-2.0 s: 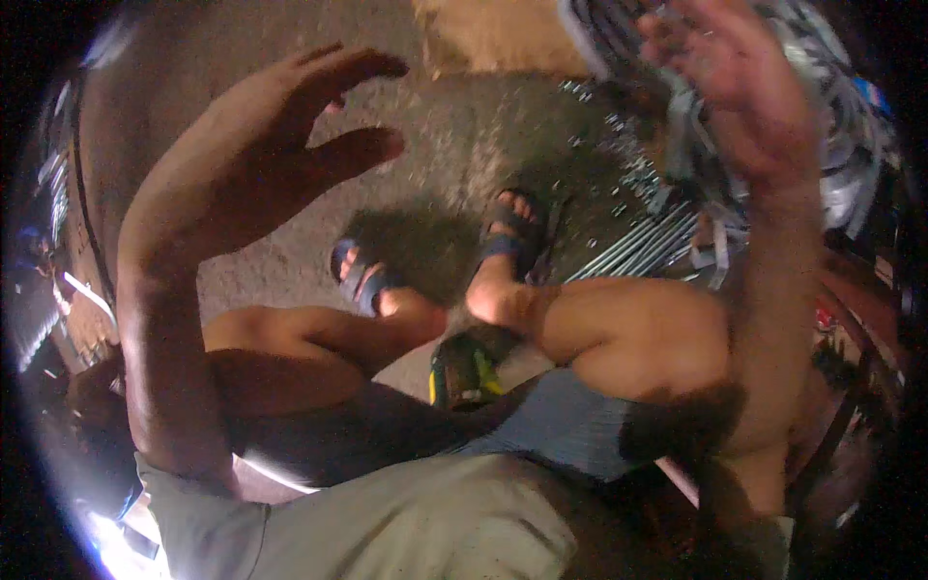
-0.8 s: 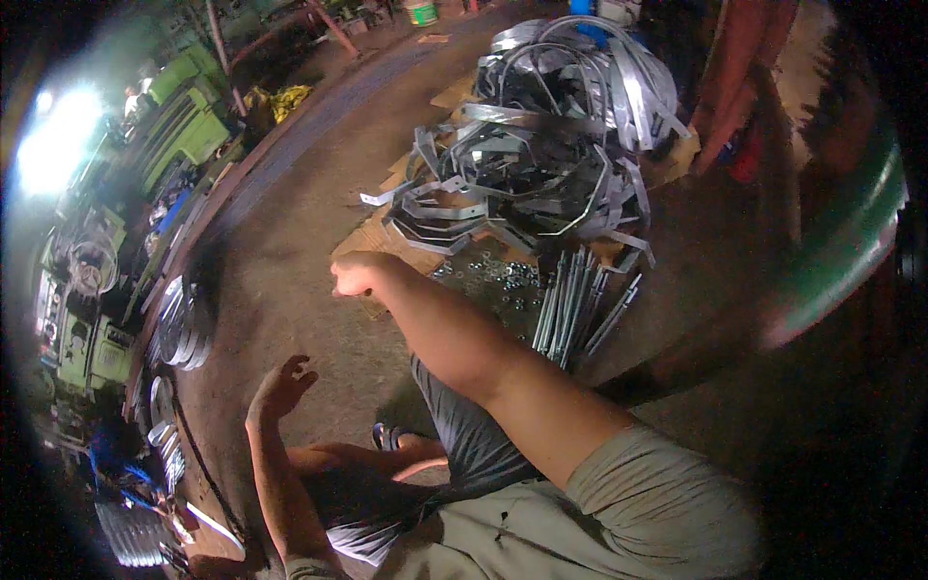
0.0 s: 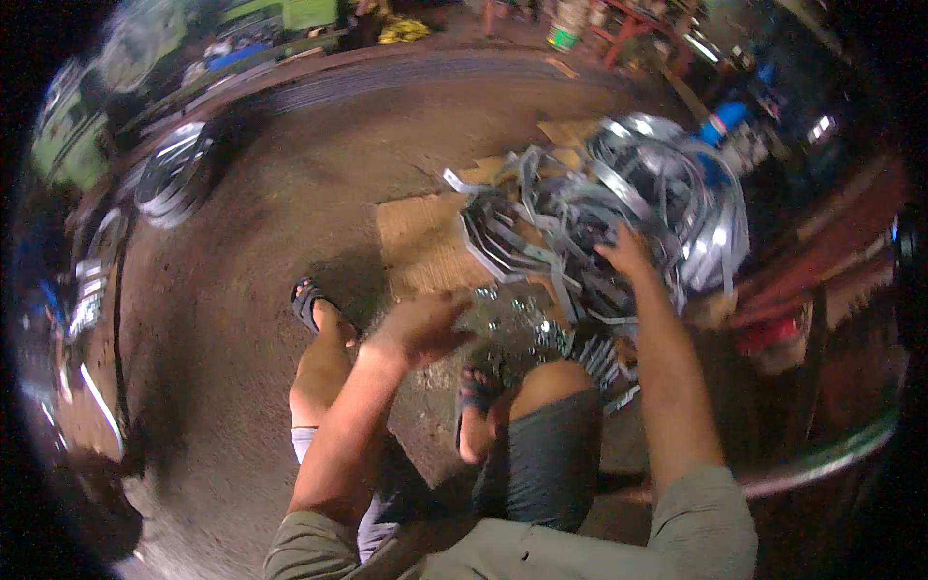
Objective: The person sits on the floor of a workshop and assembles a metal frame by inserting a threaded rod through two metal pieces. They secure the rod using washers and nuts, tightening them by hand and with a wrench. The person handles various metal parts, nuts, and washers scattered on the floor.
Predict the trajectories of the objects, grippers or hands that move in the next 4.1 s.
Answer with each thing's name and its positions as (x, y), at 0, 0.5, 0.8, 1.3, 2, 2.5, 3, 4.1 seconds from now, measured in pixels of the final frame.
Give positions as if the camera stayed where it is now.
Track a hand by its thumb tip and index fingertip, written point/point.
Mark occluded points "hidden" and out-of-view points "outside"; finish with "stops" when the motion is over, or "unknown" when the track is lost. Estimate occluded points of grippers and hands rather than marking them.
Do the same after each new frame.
U-shaped metal band: (621, 193) (617, 185) (609, 176) (439, 139) (411, 236) (429, 241) (441, 247) (387, 225)
left hand: (471, 336)/(464, 305) (398, 338)/(397, 297) (389, 352)/(391, 310) (403, 307)/(396, 278) (385, 342)/(379, 321) (455, 360)/(449, 331) (429, 311)/(404, 262) (367, 245)/(380, 246)
right hand: (600, 249)/(620, 221) (628, 220)/(651, 194) (634, 214)/(644, 201) (521, 165)/(533, 149) (461, 250)/(472, 237) (481, 255)/(486, 234) (485, 246)/(473, 223) (437, 251)/(425, 222)

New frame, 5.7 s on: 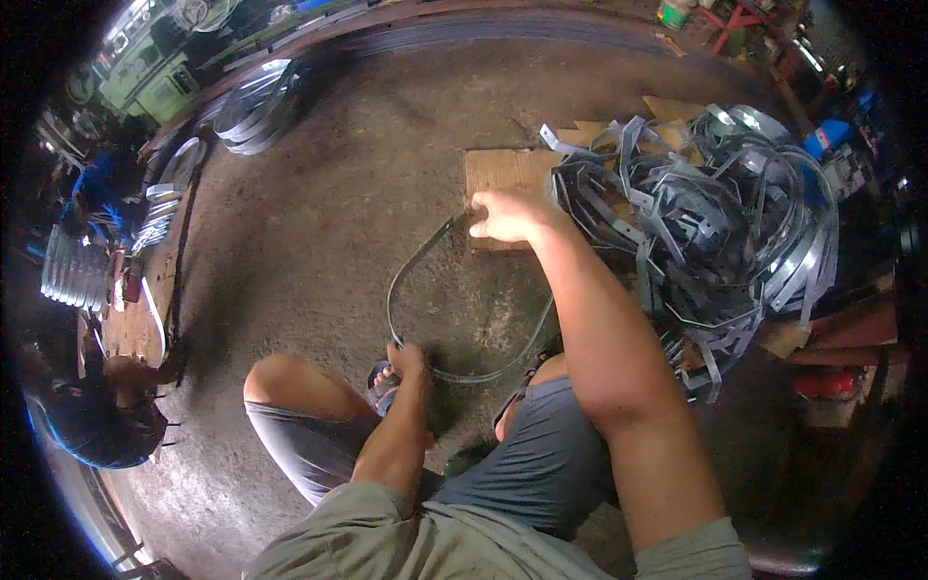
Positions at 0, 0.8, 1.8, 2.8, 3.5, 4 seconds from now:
U-shaped metal band: (423, 370) (468, 222) (479, 237) (442, 235) stops
angled metal bracket: hidden hidden (719, 293) (668, 252) (544, 244) (529, 286)
left hand: (412, 345)/(404, 346) (440, 255)/(455, 218) (491, 291)/(501, 269) (476, 334)/(483, 310) (476, 316)/(457, 317) (452, 374)/(430, 382)
right hand: (482, 232)/(484, 206) (542, 213)/(549, 185) (536, 192)/(541, 183) (691, 281)/(704, 281) (606, 249)/(618, 244) (570, 298)/(582, 287)

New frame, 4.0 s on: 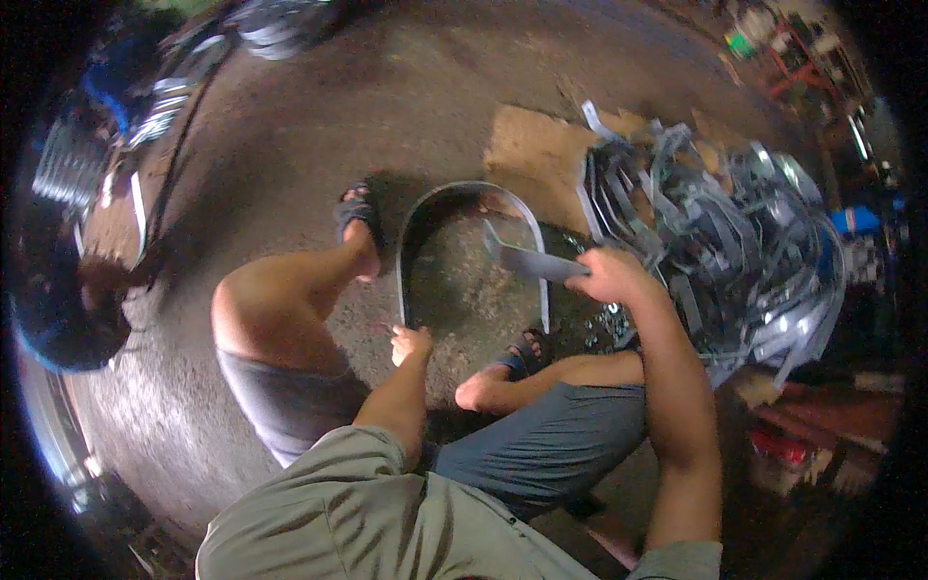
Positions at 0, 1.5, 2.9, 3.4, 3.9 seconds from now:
U-shaped metal band: (470, 186) (470, 186) (518, 161) stops
angled metal bracket: (539, 265) (521, 317) (487, 356) (476, 341) (464, 333)
left hand: (424, 329)/(400, 331) (456, 276)/(443, 271) (434, 334)/(417, 334) (428, 310)/(409, 312) (409, 298)/(397, 294)
right hand: (572, 285)/(586, 277) (639, 203)/(646, 188) (572, 282)/(569, 292) (559, 288)/(559, 284) (548, 285)/(553, 278)

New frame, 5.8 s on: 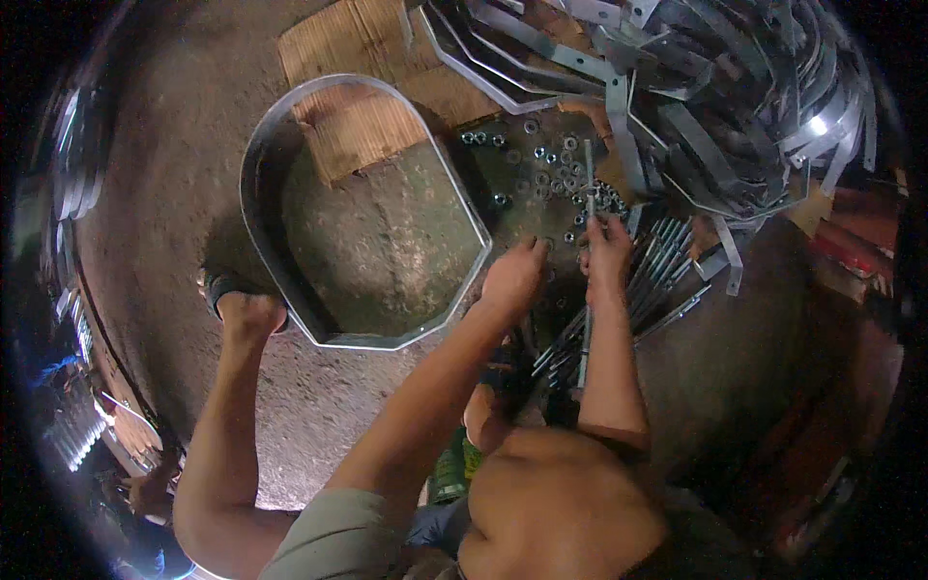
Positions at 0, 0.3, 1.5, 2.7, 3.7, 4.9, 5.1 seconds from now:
threaded metal rod: (590, 254) (590, 258) (638, 210) (574, 252) (484, 252) (426, 263) (429, 261)
small hex nut: hidden hidden hidden (450, 330) (403, 313) (351, 306) (352, 304)
left hand: (540, 278)/(541, 258) (541, 258)/(543, 235) (552, 278)/(549, 265) (452, 334)/(449, 327) (377, 341)/(368, 318) (334, 342)/(312, 328) (330, 342)/(322, 335)
right hand: (592, 221)/(590, 221) (577, 247)/(579, 241) (639, 207)/(633, 206) (636, 210)/(625, 213) (529, 213)/(519, 212) (450, 240)/(450, 238) (451, 239)/(451, 236)

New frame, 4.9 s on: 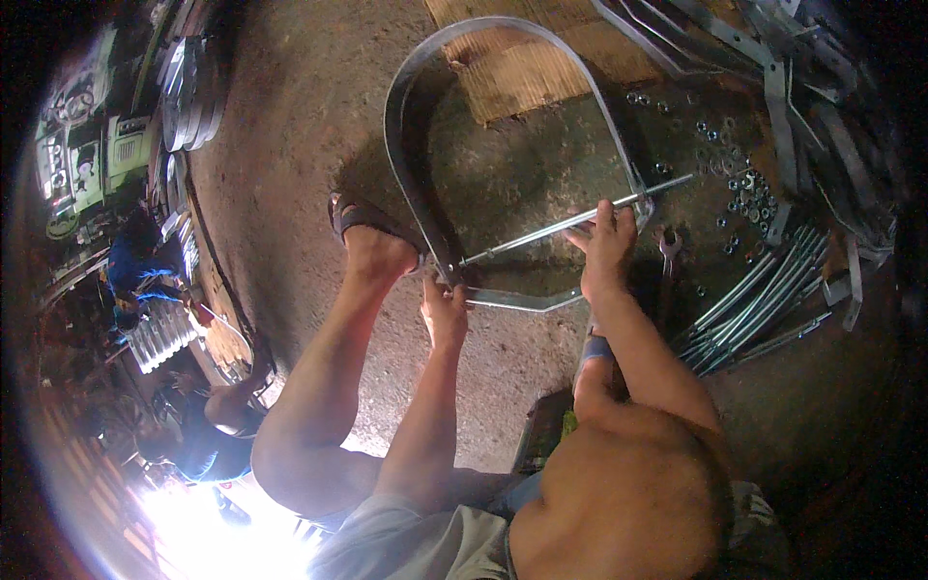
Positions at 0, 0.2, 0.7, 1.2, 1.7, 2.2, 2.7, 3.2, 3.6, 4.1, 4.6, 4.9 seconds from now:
U-shaped metal band: (471, 25) (471, 25) (485, 22) (495, 22) (483, 21) (481, 21) (474, 22) (474, 21) (472, 22) (458, 27) stops
threaded metal rod: (574, 220) (578, 219) (585, 216) (581, 216) (571, 216) (567, 210) (568, 218) (559, 220) (552, 207) (555, 205) (559, 209) (560, 212)
right hand: (603, 201)/(602, 199) (605, 200)/(603, 198) (597, 204)/(593, 204) (589, 206)/(584, 207) (581, 203)/(577, 205) (573, 199)/(570, 199) (577, 204)/(579, 203) (563, 206)/(568, 201) (556, 194)/(559, 189) (559, 188)/(564, 189) (563, 194)/(565, 195) (562, 203)/(564, 200)

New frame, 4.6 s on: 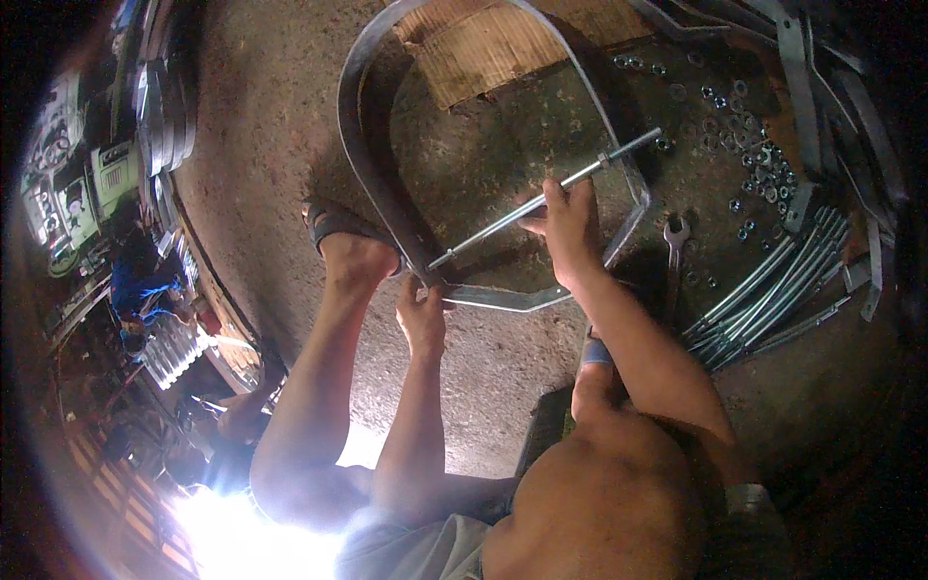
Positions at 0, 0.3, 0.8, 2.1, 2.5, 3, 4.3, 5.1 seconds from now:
U-shaped metal band: (409, 4) outside (413, 0) (356, 63) (349, 75) (348, 80) outside (412, 1)
angled metal bracket: (536, 300) (535, 300) (535, 300) (558, 300) (542, 305) (537, 307) (530, 306) (548, 299)
threaded metal rod: (544, 197) (545, 201) (559, 230) (543, 189) (551, 182) (565, 193) (526, 208) (506, 223)
small hex nut: (451, 254) (449, 255) (454, 260) (484, 229) (497, 221) (511, 216) (435, 261) (420, 268)
left hand: (436, 285)/(427, 269) (437, 283)/(429, 269) (436, 284)/(430, 270) (451, 289)/(429, 247) (448, 282)/(423, 242) (450, 282)/(425, 239) (531, 229)/(508, 187) (583, 190)/(574, 182)
right hand: (546, 180)/(550, 180) (546, 190)/(550, 186) (563, 222)/(567, 212) (560, 161)/(581, 155) (564, 151)/(579, 146) (586, 169)/(585, 170) (538, 204)/(535, 204) (612, 198)/(641, 164)

